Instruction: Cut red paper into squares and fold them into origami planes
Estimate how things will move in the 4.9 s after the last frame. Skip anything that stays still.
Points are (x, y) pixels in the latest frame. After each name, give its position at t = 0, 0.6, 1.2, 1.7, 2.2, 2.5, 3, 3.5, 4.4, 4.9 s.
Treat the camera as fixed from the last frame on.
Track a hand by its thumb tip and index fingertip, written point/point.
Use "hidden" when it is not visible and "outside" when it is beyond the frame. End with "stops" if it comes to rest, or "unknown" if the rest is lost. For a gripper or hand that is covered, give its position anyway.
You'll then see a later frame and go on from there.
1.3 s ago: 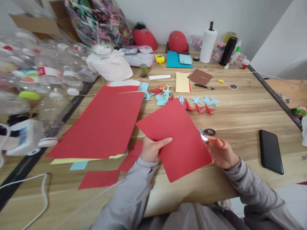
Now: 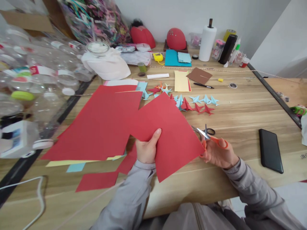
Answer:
red paper square: (166, 134) (169, 136) (172, 138) (174, 140) (175, 139) (173, 139) (171, 138) (173, 139) stops
orange-handled scissors: (209, 139) (208, 146) (208, 142) (206, 139) (205, 136) stops
left hand: (160, 127)/(154, 125) (166, 128)/(166, 126) (169, 130)/(167, 128) (169, 129)/(167, 127) (169, 132)/(163, 127) (169, 133)/(162, 129) (166, 132)/(159, 129) (167, 133)/(162, 129) (167, 133)/(159, 127) (169, 133)/(163, 128)
right hand: (220, 138)/(206, 143) (223, 141)/(204, 151) (219, 137)/(204, 150) (215, 135)/(202, 148) (212, 136)/(202, 142) (210, 138)/(200, 142) (210, 133)/(201, 139) (210, 134)/(200, 139) (210, 135)/(200, 145) (210, 136)/(201, 143)

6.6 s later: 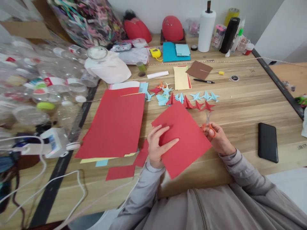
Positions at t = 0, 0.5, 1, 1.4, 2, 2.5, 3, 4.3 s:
red paper square: (181, 137) (187, 136) (186, 134) (180, 129) (180, 130) (180, 130) (180, 130) (170, 128)
orange-handled scissors: (209, 127) (208, 129) (206, 127) (210, 143) (203, 147) (202, 147) stops
left hand: (171, 141)/(178, 139) (165, 131)/(173, 131) (185, 143)/(181, 136) (178, 137)/(177, 134) (178, 137)/(178, 137) (177, 138)/(177, 137) (178, 138)/(178, 136) (175, 138)/(172, 136)
right hand: (209, 131)/(207, 129) (201, 135)/(204, 126) (202, 133)/(202, 125) (215, 143)/(204, 145) (210, 149)/(199, 152) (209, 150)/(197, 153) (209, 149)/(198, 153) (205, 147)/(197, 141)

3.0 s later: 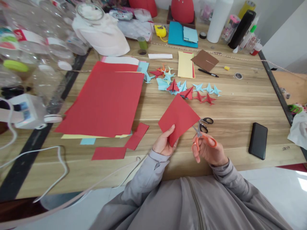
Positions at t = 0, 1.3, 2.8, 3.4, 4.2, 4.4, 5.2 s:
red paper square: (178, 119) (168, 115) (163, 111) (169, 114) (173, 118) stops
left hand: (175, 126)/(175, 124) (172, 126)/(169, 123) (167, 127)/(165, 126) (170, 128)/(165, 124) (173, 130)/(169, 128) stops
right hand: (208, 139)/(195, 142) (203, 138)/(194, 131) (212, 137)/(195, 144) (214, 137)/(197, 147) (215, 139)/(199, 146) (215, 138)/(198, 144) (216, 137)/(203, 145)

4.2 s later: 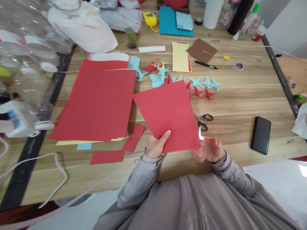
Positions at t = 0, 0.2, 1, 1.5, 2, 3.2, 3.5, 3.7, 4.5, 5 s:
red paper square: (170, 117) (171, 117) (171, 117) (172, 119) (173, 119) (172, 119) (172, 119) (172, 118) (177, 122) (173, 126)
left hand: (170, 130)/(167, 127) (171, 130)/(169, 129) (171, 131)/(168, 127) (171, 130)/(169, 134) (172, 130)/(172, 133) unknown
right hand: (214, 138)/(198, 145) (214, 137)/(197, 144) (216, 136)/(203, 145) (211, 137)/(197, 142) (211, 138)/(197, 142) (214, 140)/(197, 142) (215, 137)/(205, 146) (215, 138)/(205, 144) (216, 142)/(195, 130) (212, 142)/(195, 137)

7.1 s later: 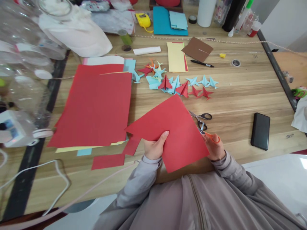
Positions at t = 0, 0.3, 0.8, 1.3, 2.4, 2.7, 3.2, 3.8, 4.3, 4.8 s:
red paper square: (172, 132) (173, 133) (175, 135) (174, 133) (179, 136) (180, 138) (177, 140) (171, 133) (177, 133) (171, 131)
orange-handled scissors: (205, 134) (204, 135) (204, 136) (205, 135) (205, 136) (205, 136) (204, 135) (212, 126) (205, 116) (208, 115)
left hand: (167, 130)/(158, 122) (168, 130)/(161, 122) (170, 132)/(163, 123) (168, 131)/(160, 122) (172, 134)/(167, 126) (169, 132)/(167, 126) (169, 132)/(160, 122) (165, 128)/(157, 120) (173, 128)/(166, 120) (164, 125)/(157, 117)
right hand: (213, 134)/(202, 139) (211, 135)/(200, 140) (212, 132)/(205, 143) (215, 137)/(206, 141) (214, 135)/(191, 131) (214, 136)/(192, 134) (212, 136)/(192, 127) (222, 130)/(204, 115) (196, 123)/(200, 108) (202, 118)/(204, 112)

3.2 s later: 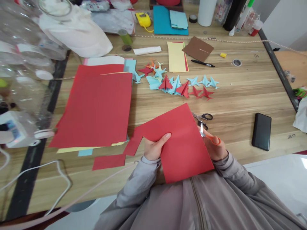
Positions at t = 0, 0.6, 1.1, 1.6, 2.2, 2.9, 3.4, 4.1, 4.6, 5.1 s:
red paper square: (178, 141) (172, 134) (178, 133) (172, 131) (170, 130) (169, 132) (165, 131) (170, 131) (178, 139) (172, 134)
orange-handled scissors: (205, 135) (213, 126) (206, 117) (209, 115) (201, 129) (206, 128) (206, 134) (209, 130) (202, 118) (213, 112)
left hand: (170, 132)/(161, 123) (165, 128)/(158, 121) (173, 129)/(166, 121) (165, 125)/(158, 117) (162, 124)/(156, 118) (161, 125)/(155, 118) (159, 124)/(153, 119) (163, 124)/(156, 117) (172, 130)/(170, 124) (166, 126)/(161, 119)
right hand: (213, 137)/(193, 128) (224, 131)/(205, 115) (197, 124)/(201, 108) (203, 119)/(204, 112) (194, 136)/(197, 127) (198, 130)/(201, 125) (197, 140)/(201, 132) (203, 133)/(208, 126) (197, 121)/(202, 115) (209, 115)/(213, 109)

